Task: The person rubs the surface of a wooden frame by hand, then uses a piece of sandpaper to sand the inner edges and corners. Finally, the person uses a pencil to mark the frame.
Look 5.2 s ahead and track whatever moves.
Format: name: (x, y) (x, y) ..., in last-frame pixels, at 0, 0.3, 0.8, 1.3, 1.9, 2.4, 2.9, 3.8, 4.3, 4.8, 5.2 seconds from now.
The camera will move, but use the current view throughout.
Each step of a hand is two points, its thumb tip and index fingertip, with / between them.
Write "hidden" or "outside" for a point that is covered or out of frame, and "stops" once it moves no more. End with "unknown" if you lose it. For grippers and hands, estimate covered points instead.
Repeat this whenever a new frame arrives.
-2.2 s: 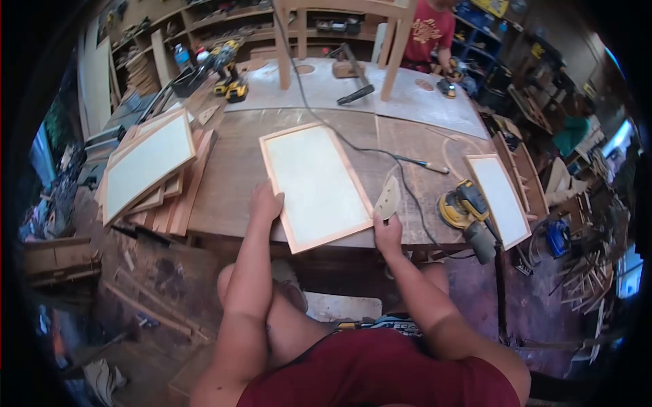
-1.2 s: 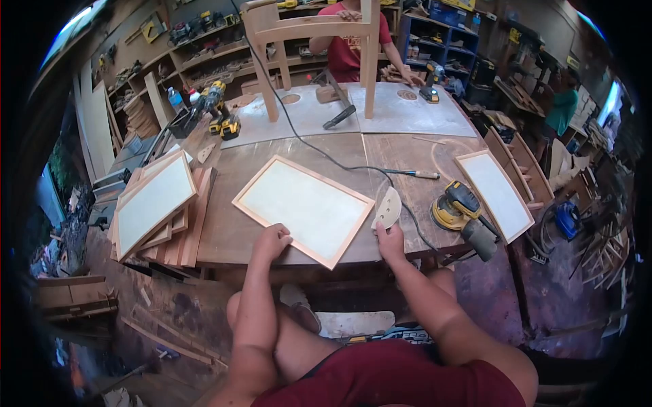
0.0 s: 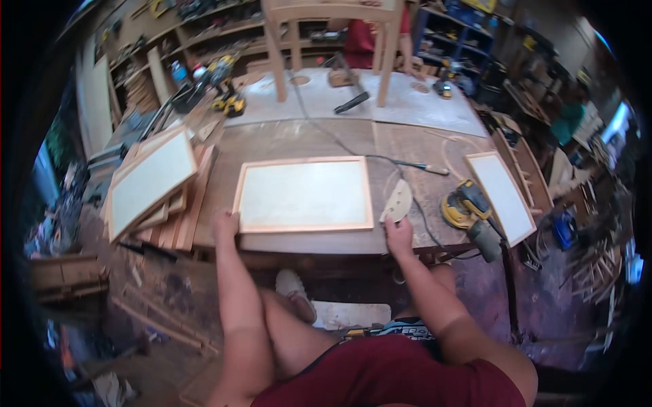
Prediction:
folded sandpaper disc: (397, 201) (396, 203) (392, 194) (377, 195) (371, 199) (360, 164) (371, 190) (358, 160) (361, 158) (354, 148) (351, 145)
left hand: (238, 212)/(232, 214) (237, 208)/(231, 212) (339, 231)/(335, 220) (345, 227)/(338, 221) (350, 232)/(342, 220) (350, 231)/(341, 219) stops
right hand: (388, 214)/(388, 213) (386, 215)/(384, 213) (381, 209)/(382, 209) (368, 214)/(375, 210) (367, 214)/(375, 209) (358, 178)/(366, 173) (364, 207)/(372, 202) (353, 176)/(359, 171) (354, 171)/(361, 165) (352, 155)/(358, 152) (350, 155)/(354, 151)

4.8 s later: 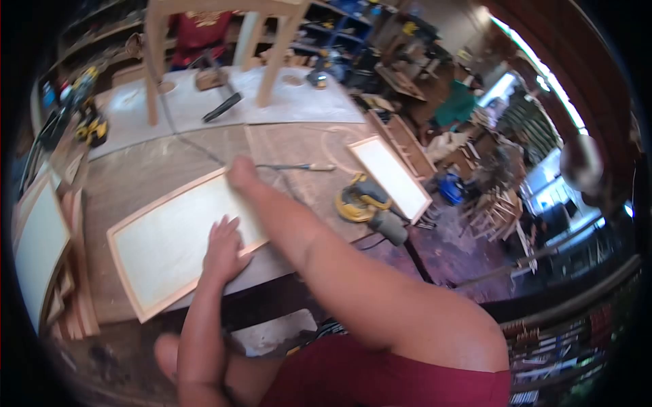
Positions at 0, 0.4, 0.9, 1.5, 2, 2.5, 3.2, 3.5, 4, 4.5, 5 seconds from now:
folded sandpaper disc: (230, 160) (227, 156) (227, 163) (226, 159) (226, 160) (228, 160) (231, 161) (227, 156) (262, 206) (244, 178) (255, 200)
right hand: (229, 168)/(234, 163) (227, 169)/(231, 163) (227, 170)/(231, 164) (229, 167)/(230, 165) (228, 165)/(230, 163) (230, 167)/(234, 167) (225, 174)/(232, 168) (224, 169)/(234, 163) (255, 219)/(257, 210) (239, 185)/(244, 177) (257, 219)/(263, 212)

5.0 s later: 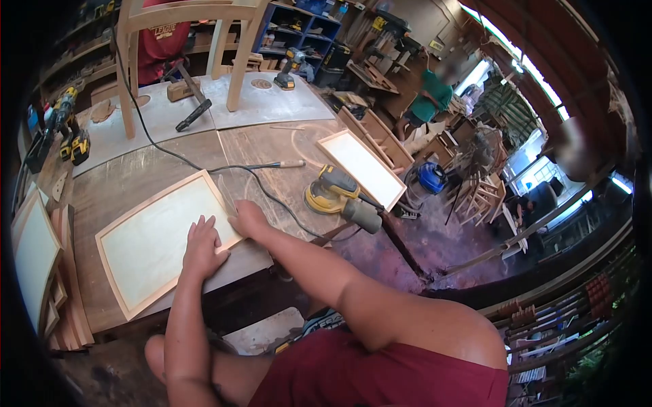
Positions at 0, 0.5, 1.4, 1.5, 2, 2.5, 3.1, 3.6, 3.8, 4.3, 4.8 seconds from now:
folded sandpaper disc: (227, 200) (218, 178) (208, 172) (211, 176) (227, 197) (209, 163) (234, 202) stops
right hand: (230, 218)/(235, 211) (219, 202)/(225, 190) (212, 184)/(212, 178) (215, 188)/(214, 181) (225, 211)/(230, 204) (205, 175)/(210, 168) (231, 217)/(236, 207) (231, 218)/(237, 209) (231, 219)/(237, 209) (233, 217)/(240, 214) (235, 217)/(242, 213)

